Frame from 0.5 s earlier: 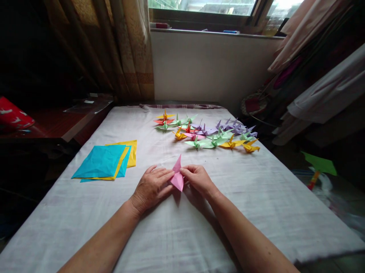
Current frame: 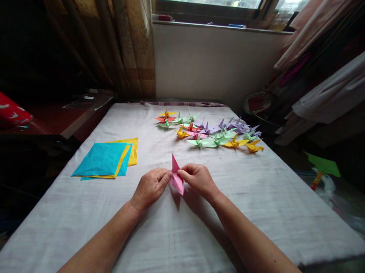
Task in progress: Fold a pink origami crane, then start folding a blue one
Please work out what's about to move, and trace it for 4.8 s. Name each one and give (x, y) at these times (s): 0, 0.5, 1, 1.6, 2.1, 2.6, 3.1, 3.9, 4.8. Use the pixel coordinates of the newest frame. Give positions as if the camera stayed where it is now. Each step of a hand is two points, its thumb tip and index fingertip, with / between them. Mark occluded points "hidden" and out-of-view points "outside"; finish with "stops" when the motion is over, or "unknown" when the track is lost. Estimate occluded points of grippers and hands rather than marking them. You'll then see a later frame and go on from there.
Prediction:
pink origami paper: (177, 177) (170, 182) (172, 181) (172, 179) (170, 181) (169, 183) (169, 179) (176, 173) (171, 172)
left hand: (171, 173)/(174, 177) (168, 168)/(167, 176) (167, 169)/(166, 176) (165, 168)/(164, 177) (165, 169)/(164, 176) (171, 169)/(167, 177) (169, 168)/(166, 175) (165, 170)/(165, 169) (164, 173)/(165, 170)
right hand: (178, 171)/(178, 176) (170, 176)/(170, 181) (171, 175)/(172, 179) (173, 178)/(171, 178) (172, 181)/(169, 178) (167, 180)/(166, 174) (171, 177)/(166, 172) (183, 170)/(176, 168) (176, 174)/(173, 167)

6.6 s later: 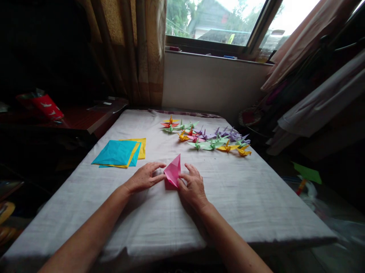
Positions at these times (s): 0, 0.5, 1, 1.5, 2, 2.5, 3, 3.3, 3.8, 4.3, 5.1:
pink origami paper: (173, 172) (173, 166) (174, 170) (178, 170) (176, 168) (176, 169) (173, 165) (174, 165) (174, 165) (174, 168) (171, 163)
left hand: (165, 176)/(166, 169) (169, 174)/(173, 164) (168, 176)/(171, 168) (172, 174)/(175, 165) (169, 173)/(172, 163) (169, 175)/(174, 166) (169, 169)/(170, 167) (170, 169)/(171, 169) (168, 167)/(172, 170) (167, 170)/(170, 173) (164, 162)/(166, 168)
right hand: (179, 180)/(176, 177) (179, 175)/(176, 173) (175, 174)/(174, 173) (179, 169)/(176, 175) (174, 175)/(174, 173) (175, 177)/(173, 172) (178, 174)/(182, 158) (176, 173)/(180, 159) (181, 173)/(179, 159) (181, 170)/(178, 159) (181, 167)/(180, 168)

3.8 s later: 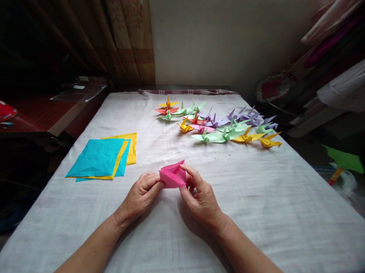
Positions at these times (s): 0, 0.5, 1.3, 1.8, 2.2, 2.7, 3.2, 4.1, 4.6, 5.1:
pink origami paper: (173, 176) (174, 180) (169, 174) (169, 179) (172, 188) (170, 183) (170, 188) (173, 177) (171, 177) (169, 179)
left hand: (165, 183)/(172, 181) (164, 184)/(169, 184) (158, 174)/(163, 177) (162, 180)/(161, 176) (168, 186)/(164, 178) (166, 185)/(161, 180) (164, 191)/(159, 161) (173, 200)/(178, 178) (169, 205)/(175, 181) (159, 212)/(165, 195)
right hand: (184, 186)/(179, 167) (183, 183)/(179, 167) (184, 181)/(182, 183) (183, 183)/(179, 177) (184, 180)/(182, 169) (180, 184)/(182, 164) (179, 185)/(183, 162) (185, 178)/(182, 169) (172, 190)/(172, 171) (172, 191)/(173, 171)

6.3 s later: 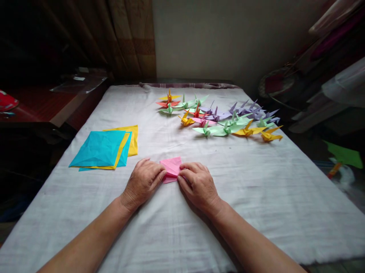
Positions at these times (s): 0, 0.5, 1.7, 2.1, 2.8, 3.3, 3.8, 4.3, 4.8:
left hand: (166, 173)/(165, 174) (165, 171)/(166, 168) (168, 174)/(169, 173) (166, 168)/(168, 170) (173, 179)/(174, 172) (174, 185)/(175, 182) (172, 183)/(176, 181) stops
right hand: (179, 176)/(178, 178) (180, 175)/(177, 174) (181, 161)/(175, 157) (190, 170)/(181, 167) (190, 178)/(181, 176) (188, 177)/(182, 175) (187, 172)/(181, 173) (187, 171)/(182, 172) (182, 170)/(184, 173)

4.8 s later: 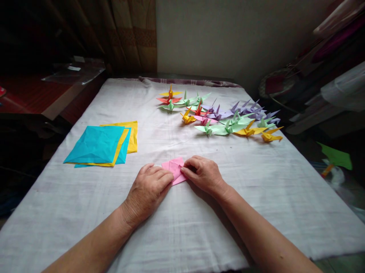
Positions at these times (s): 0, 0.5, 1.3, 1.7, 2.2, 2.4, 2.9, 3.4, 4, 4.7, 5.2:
pink origami paper: (176, 171) (174, 170) (177, 170) (176, 170) (176, 169) (175, 171) (177, 169) (178, 165) (176, 163) stops
left hand: (171, 182)/(175, 180) (173, 185)/(176, 184) (173, 183)/(176, 183) (174, 187)/(177, 182) (165, 174)/(168, 172) (168, 171)/(170, 172) (163, 174)/(170, 167) (170, 176)/(175, 169) (168, 169)/(168, 170) (164, 167)/(163, 169) (166, 169)/(166, 168)
right hand: (182, 168)/(185, 172) (179, 171)/(185, 170) (193, 168)/(184, 165) (186, 173)/(180, 171) (184, 169)/(181, 165) (184, 166)/(181, 168) (186, 162)/(182, 163) (182, 181)/(181, 174) (182, 168)/(184, 173) (182, 165)/(181, 167) (178, 171)/(179, 166)

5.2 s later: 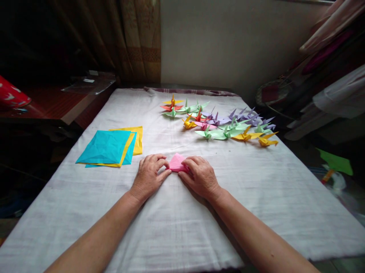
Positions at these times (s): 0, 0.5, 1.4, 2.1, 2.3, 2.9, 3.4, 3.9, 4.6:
pink origami paper: (178, 164) (177, 164) (178, 164) (177, 163) (177, 164) (180, 165) (176, 159) (169, 156) (171, 161)
left hand: (169, 170)/(169, 168) (170, 171)/(171, 171) (171, 169)/(169, 172) (169, 169)/(169, 169) (167, 168)/(169, 168) (166, 168)/(172, 159) (165, 167)/(169, 153) (163, 160)/(164, 148) (161, 166)/(170, 159)
right hand: (180, 171)/(181, 167) (178, 174)/(177, 173) (181, 167)/(184, 172) (182, 168)/(181, 168) (178, 170)/(182, 170) (189, 171)/(192, 167) (183, 163)/(181, 159) (178, 149)/(174, 149) (178, 160)/(172, 156)

